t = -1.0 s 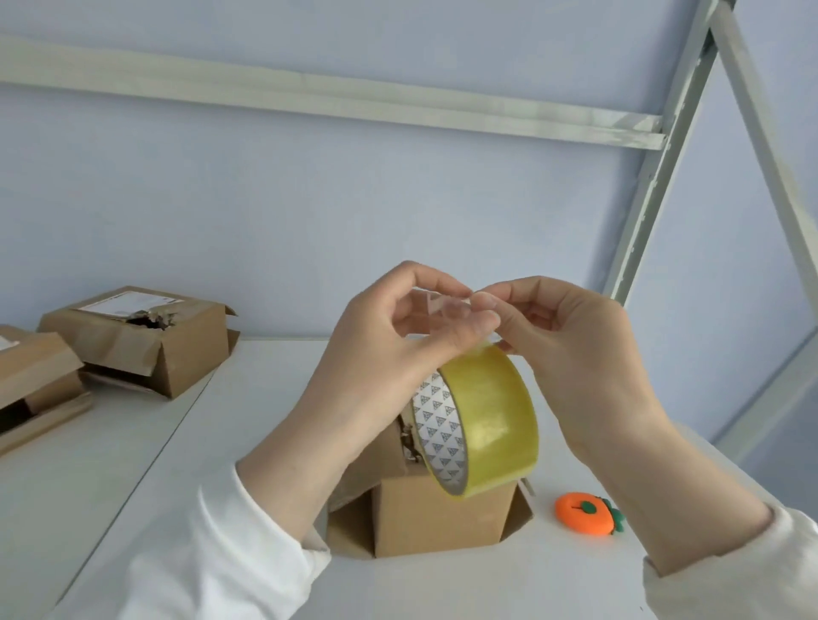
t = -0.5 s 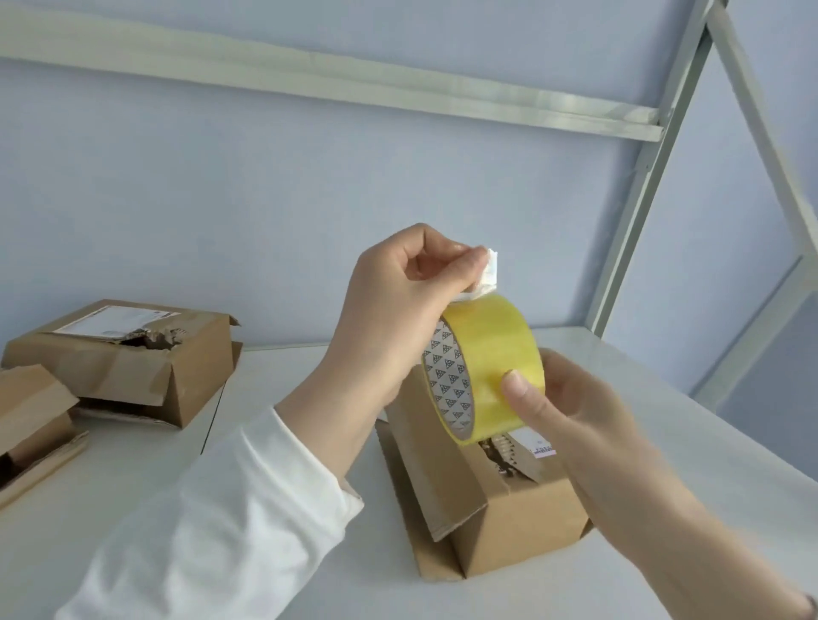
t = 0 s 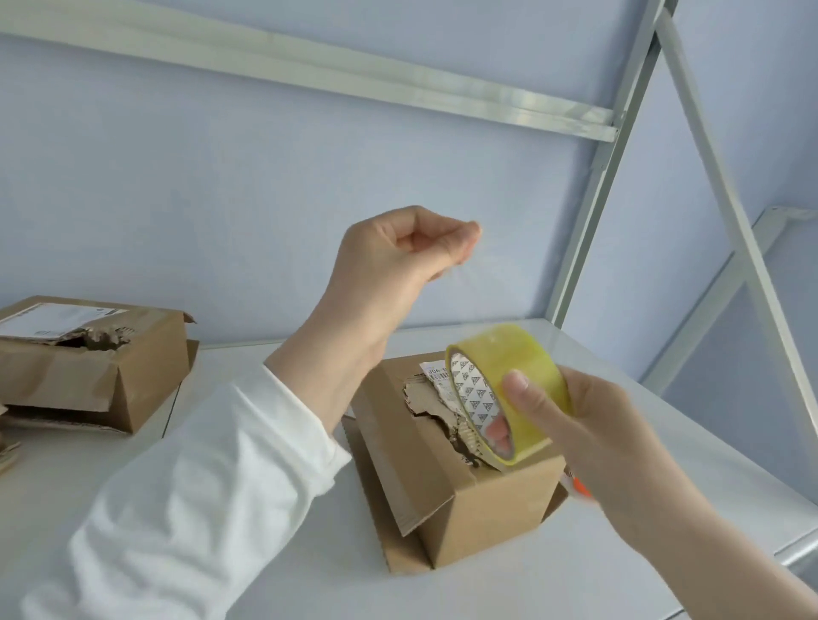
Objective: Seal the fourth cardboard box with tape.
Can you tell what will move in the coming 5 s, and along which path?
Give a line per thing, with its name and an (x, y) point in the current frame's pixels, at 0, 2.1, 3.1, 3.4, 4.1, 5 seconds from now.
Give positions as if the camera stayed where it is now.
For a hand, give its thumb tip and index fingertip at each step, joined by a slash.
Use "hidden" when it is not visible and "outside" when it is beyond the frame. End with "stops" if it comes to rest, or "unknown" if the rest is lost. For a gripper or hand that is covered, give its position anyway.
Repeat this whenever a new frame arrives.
yellow tape roll: (507, 395) (549, 546) (531, 550) (527, 552) (458, 487) (449, 497)
torn cardboard box with label: (454, 463) (454, 463) (454, 463) (454, 463) (428, 401) (423, 399)
left hand: (480, 232)/(472, 240) (409, 340)/(403, 345) (404, 354)/(411, 349) (393, 341)/(405, 347) (438, 351)/(445, 329) (428, 426)/(400, 437)
right hand: (493, 379)/(491, 429) (506, 500)/(485, 549) (520, 527)/(488, 562) (520, 528)/(482, 554) (451, 432)/(437, 461) (581, 470)/(572, 448)

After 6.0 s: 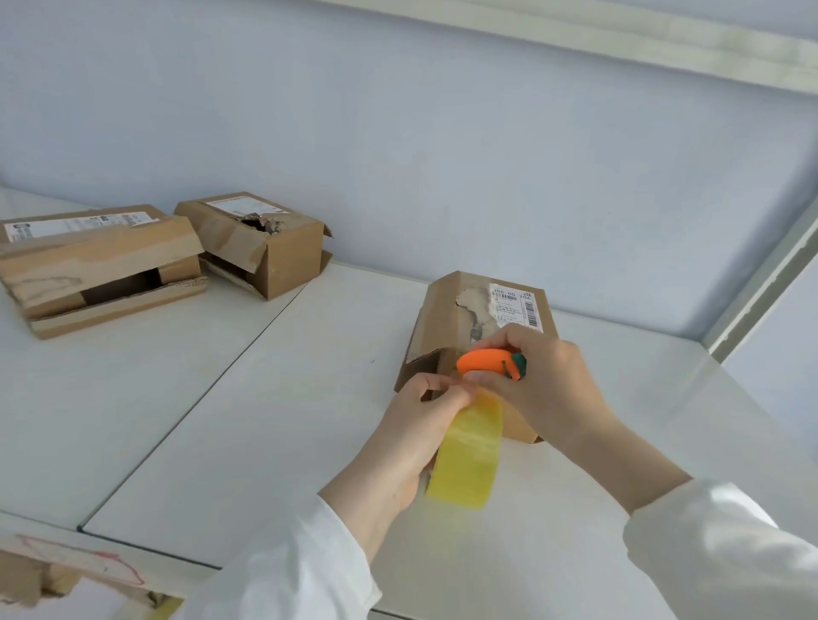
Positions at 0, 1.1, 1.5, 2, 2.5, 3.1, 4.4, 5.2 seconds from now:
yellow tape roll: (467, 450) (464, 451) (462, 451) (462, 452) (461, 455) (408, 463) (380, 465) (286, 430)
orange carrot-shaped cutter: (489, 364) (498, 366) (510, 363) (515, 365) (540, 363) (450, 384) (423, 376) (327, 343)
left hand: (472, 380)/(470, 384) (470, 383)/(470, 384) (470, 385)/(474, 387) (471, 384)/(475, 385) (472, 388)/(478, 388) (426, 403)/(436, 399) (408, 407)/(378, 351) (314, 373)/(296, 353)
right hand: (466, 374)/(468, 356) (477, 377)/(470, 361) (486, 373)/(484, 358) (493, 376)/(490, 364) (519, 367)/(516, 352) (448, 366)/(430, 365) (391, 379)/(406, 363) (291, 329)/(296, 316)

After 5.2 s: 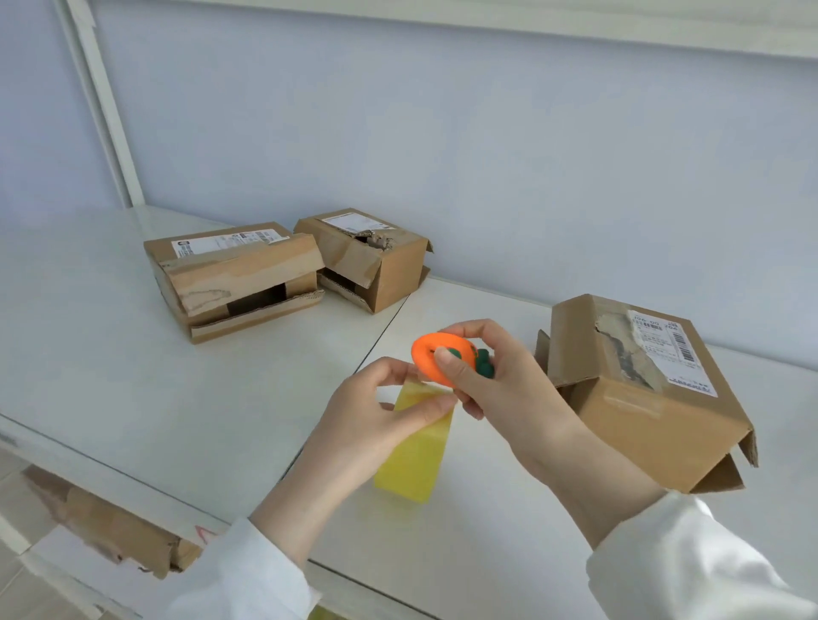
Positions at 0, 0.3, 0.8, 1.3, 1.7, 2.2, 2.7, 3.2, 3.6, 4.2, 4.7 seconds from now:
yellow tape roll: (414, 444) (413, 424) (437, 369) stops
torn cardboard box with label: (645, 390) (645, 390) (645, 390) (653, 382) (690, 417) (684, 421) (671, 429) (659, 427) (673, 430) (675, 427) (679, 427)
left hand: (457, 393)/(432, 370) (447, 359)/(429, 323) (638, 357)/(635, 281) (643, 398)/(623, 352) (652, 333)/(643, 305) (641, 339)/(650, 310) (617, 333)/(576, 319) (592, 319)/(579, 321) (607, 331)/(573, 302) (612, 342)/(581, 303) (621, 356)/(593, 317)
right hand: (433, 347)/(436, 334) (442, 333)/(436, 339) (653, 360)/(650, 323) (645, 388)/(628, 355) (726, 431)/(686, 371) (704, 423)/(669, 373) (647, 320)/(662, 284) (598, 326)/(589, 311) (622, 346)/(613, 304) (648, 369)/(626, 321) (675, 395)/(647, 335)

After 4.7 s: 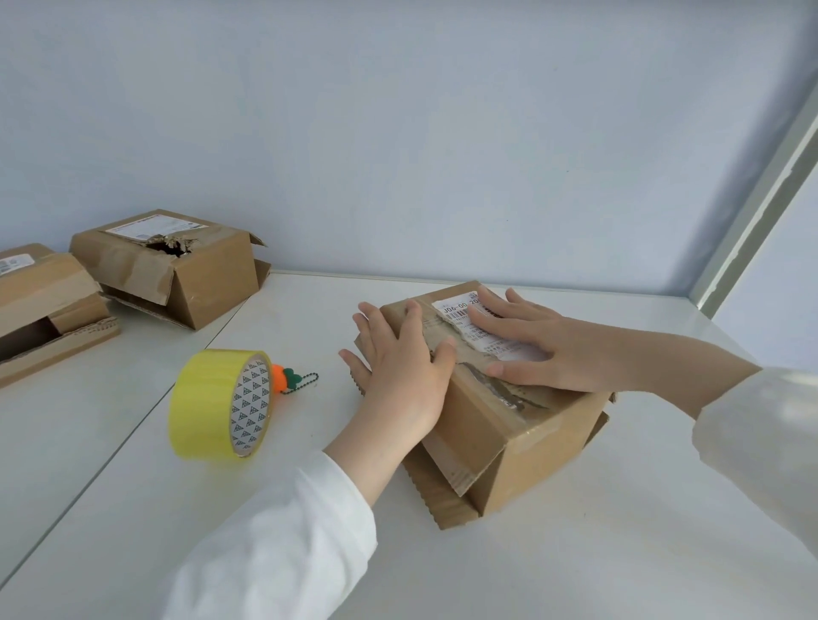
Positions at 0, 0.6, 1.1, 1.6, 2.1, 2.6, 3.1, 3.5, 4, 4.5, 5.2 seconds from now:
yellow tape roll: (220, 403) (220, 403) (220, 403) (220, 403) (220, 403) (220, 403) (220, 403) (220, 403) (220, 403) (199, 482) (226, 326)
torn cardboard box with label: (492, 399) (485, 397) (474, 392) (423, 444) (432, 442) (468, 444) (470, 444) (467, 435) (411, 428) stops
orange carrot-shaped cutter: (282, 378) (282, 378) (282, 378) (282, 378) (282, 378) (282, 378) (282, 378) (282, 378) (282, 378) (288, 396) (286, 209)
left hand: (436, 333)/(412, 294) (493, 368)/(414, 307) (454, 346)/(387, 306) (461, 313)/(486, 273) (440, 333)/(463, 273) (459, 372)/(467, 309) (465, 376)/(466, 315) (407, 324)/(419, 273) (248, 321)/(248, 300) (166, 485)/(204, 354) (207, 211)/(170, 236)
right hand: (481, 366)/(458, 304) (502, 380)/(476, 319) (481, 419)/(494, 319) (488, 396)/(438, 387) (468, 390)/(449, 324) (473, 373)/(465, 311) (469, 372)/(461, 312) (476, 323)/(454, 274) (297, 255)/(304, 197) (191, 371)/(230, 344) (177, 181)/(193, 177)

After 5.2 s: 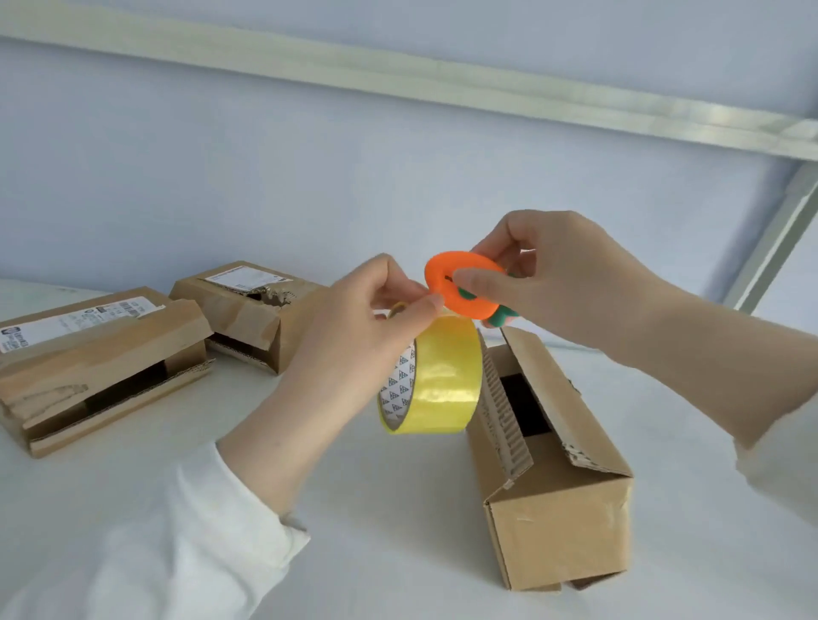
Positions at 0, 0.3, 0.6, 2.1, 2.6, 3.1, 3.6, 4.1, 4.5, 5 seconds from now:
yellow tape roll: (429, 373) (573, 311) (680, 328) (546, 289) (535, 289) (536, 306) (539, 336) (563, 370) (629, 432) (651, 450)
orange carrot-shaped cutter: (467, 286) (642, 232) (764, 266) (684, 521) stops
left hand: (452, 292)/(426, 308) (615, 232)/(585, 250) (746, 254)/(704, 267) (539, 194)/(499, 201) (531, 181)/(525, 181) (528, 76)/(521, 84) (498, 87)/(496, 91) (463, 150)/(463, 156) (509, 282)/(506, 287) (529, 333)/(525, 335)
right hand: (445, 272)/(467, 273) (633, 204)/(647, 226) (774, 237)/(759, 261) (541, 293)/(517, 314) (515, 274)/(503, 304) (510, 281)/(496, 318) (528, 249)/(511, 324) (532, 283)/(512, 351) (572, 325)/(552, 391) (617, 333)/(602, 389)

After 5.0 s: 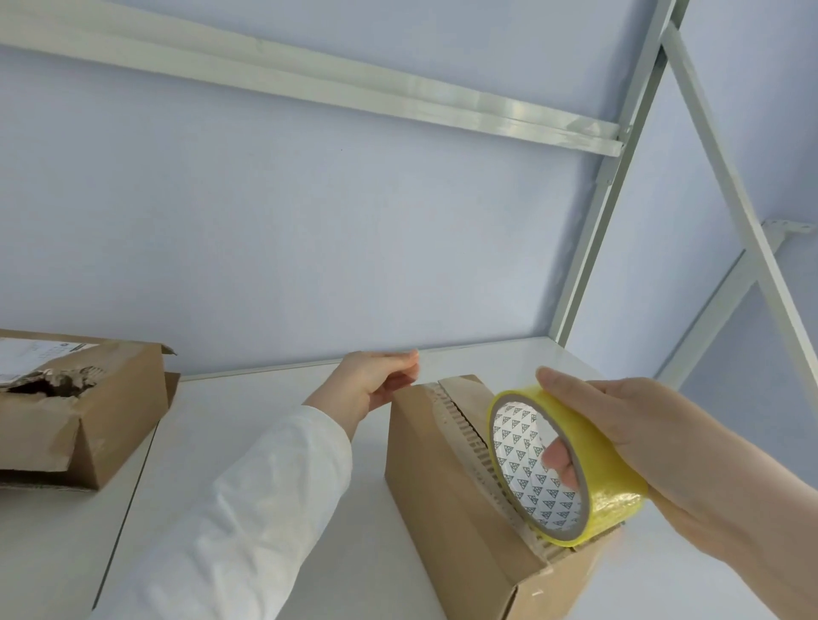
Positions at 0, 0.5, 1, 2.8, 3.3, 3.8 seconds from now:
yellow tape roll: (565, 468) (560, 467) (558, 471) hidden outside outside
torn cardboard box with label: (486, 505) (486, 505) (486, 505) (484, 519) (492, 521) (498, 523)
left hand: (420, 356)/(417, 360) (427, 379)/(422, 384) (424, 416)/(434, 423) (469, 429)/(479, 380) (472, 434)/(480, 387) (469, 436)/(482, 393)

